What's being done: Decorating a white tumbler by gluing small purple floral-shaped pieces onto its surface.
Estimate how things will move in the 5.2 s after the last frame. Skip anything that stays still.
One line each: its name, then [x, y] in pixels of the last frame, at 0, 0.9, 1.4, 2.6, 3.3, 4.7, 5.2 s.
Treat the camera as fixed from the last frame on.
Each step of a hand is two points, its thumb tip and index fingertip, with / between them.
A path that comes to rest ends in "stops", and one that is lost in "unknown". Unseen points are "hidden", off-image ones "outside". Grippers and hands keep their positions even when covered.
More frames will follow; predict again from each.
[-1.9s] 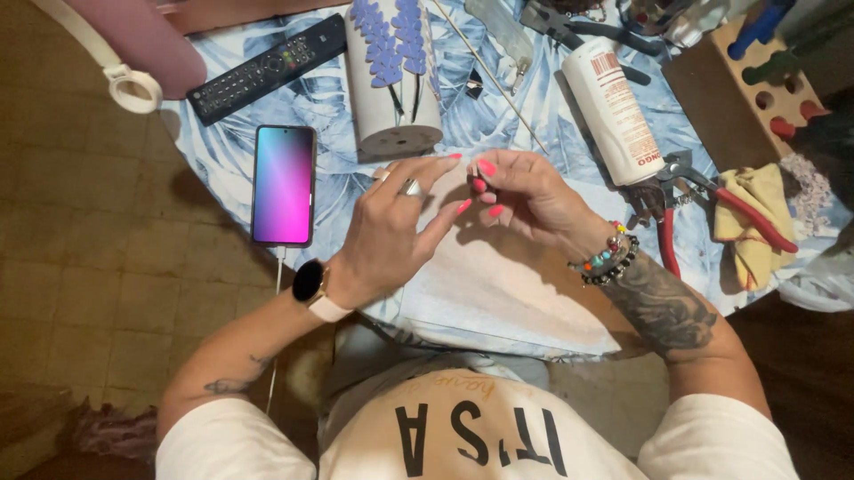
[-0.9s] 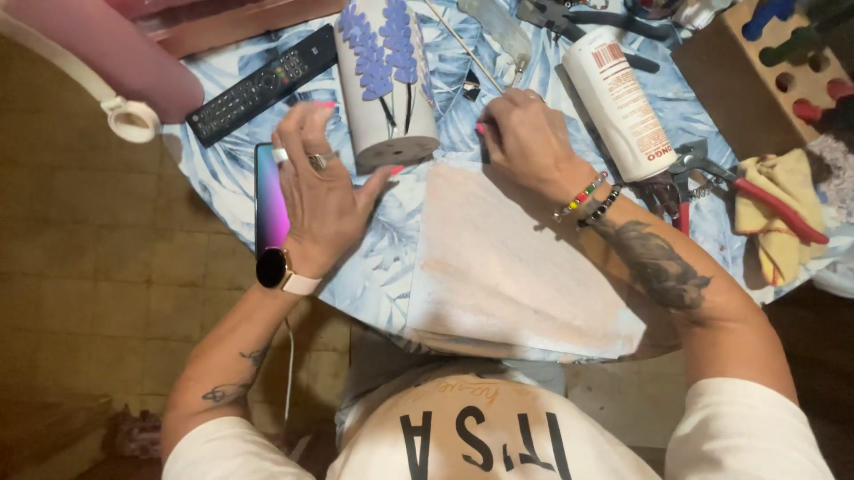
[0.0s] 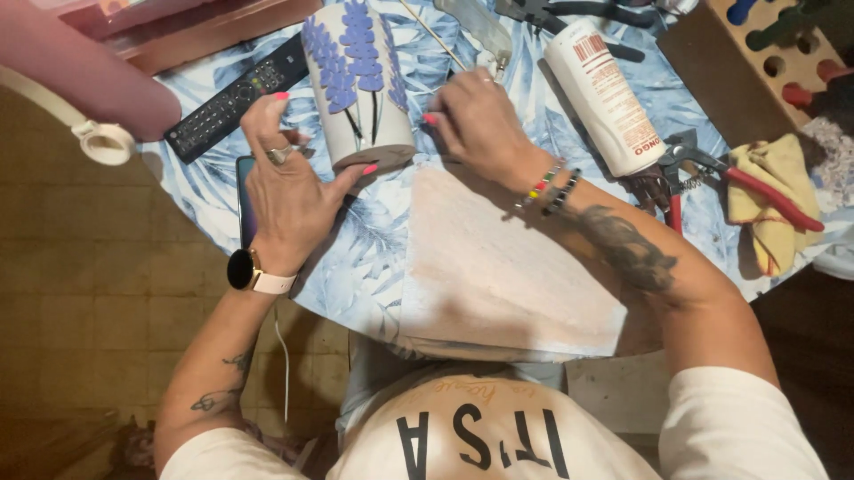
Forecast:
small dark craft piece: hidden [378, 165] [383, 168] [496, 270] [496, 277] hidden hidden
left hand: [374, 161]/[286, 101] [365, 169]/[286, 109] [361, 209]/[352, 178] [492, 292]/[499, 278] [486, 302]/[493, 291] [499, 395]/[494, 325] [504, 394]/[494, 328]
right hand: [441, 112]/[443, 120] [382, 168]/[376, 178] [387, 167]/[388, 174] [502, 243]/[485, 264] [505, 257]/[496, 281] [512, 280]/[527, 281] [432, 215]/[449, 213]

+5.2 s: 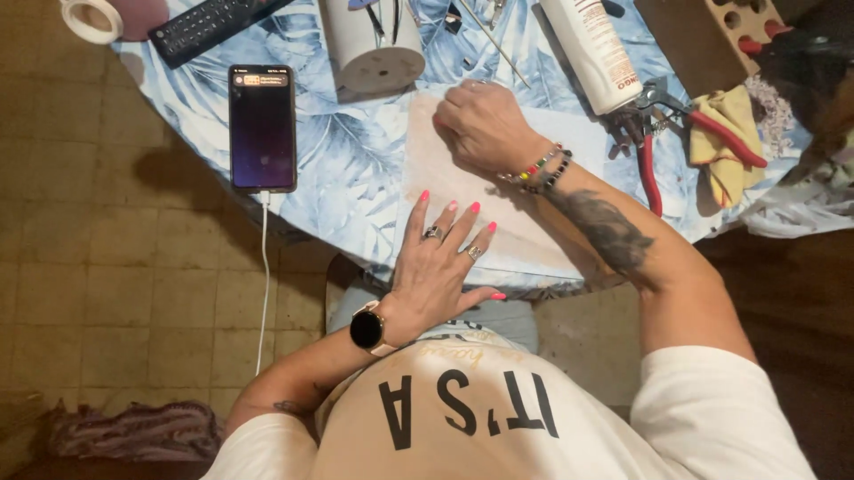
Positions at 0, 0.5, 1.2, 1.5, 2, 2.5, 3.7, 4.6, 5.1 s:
left hand: [500, 295]/[494, 229] [492, 294]/[493, 226] [491, 297]/[492, 227] [491, 294]/[493, 227] [492, 299]/[490, 225] [485, 296]/[490, 227] [517, 236]/[539, 213] [504, 236]/[510, 225] [505, 238]/[513, 219]
right hand: [436, 126]/[451, 127] [508, 185]/[523, 186] [493, 174]/[507, 177] [492, 170]/[505, 171] [437, 120]/[452, 138] [538, 205]/[552, 206] [537, 220]/[521, 244] [534, 211]/[514, 234] [513, 211]/[505, 241]

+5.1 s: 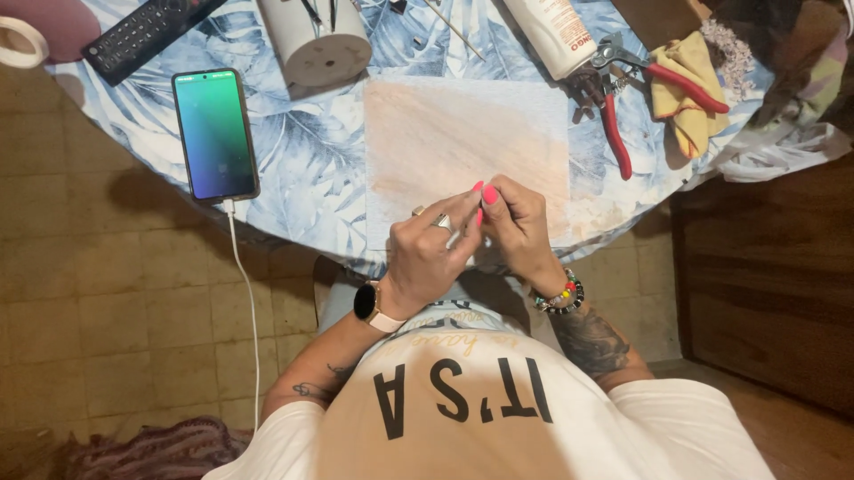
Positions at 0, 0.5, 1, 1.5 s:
left hand: [476, 216]/[481, 196] [473, 212]/[479, 194] [475, 214]/[479, 197] [473, 254]/[467, 203]
right hand: [481, 188]/[478, 219] [491, 186]/[482, 221] [481, 192]/[478, 219] [487, 184]/[499, 186]

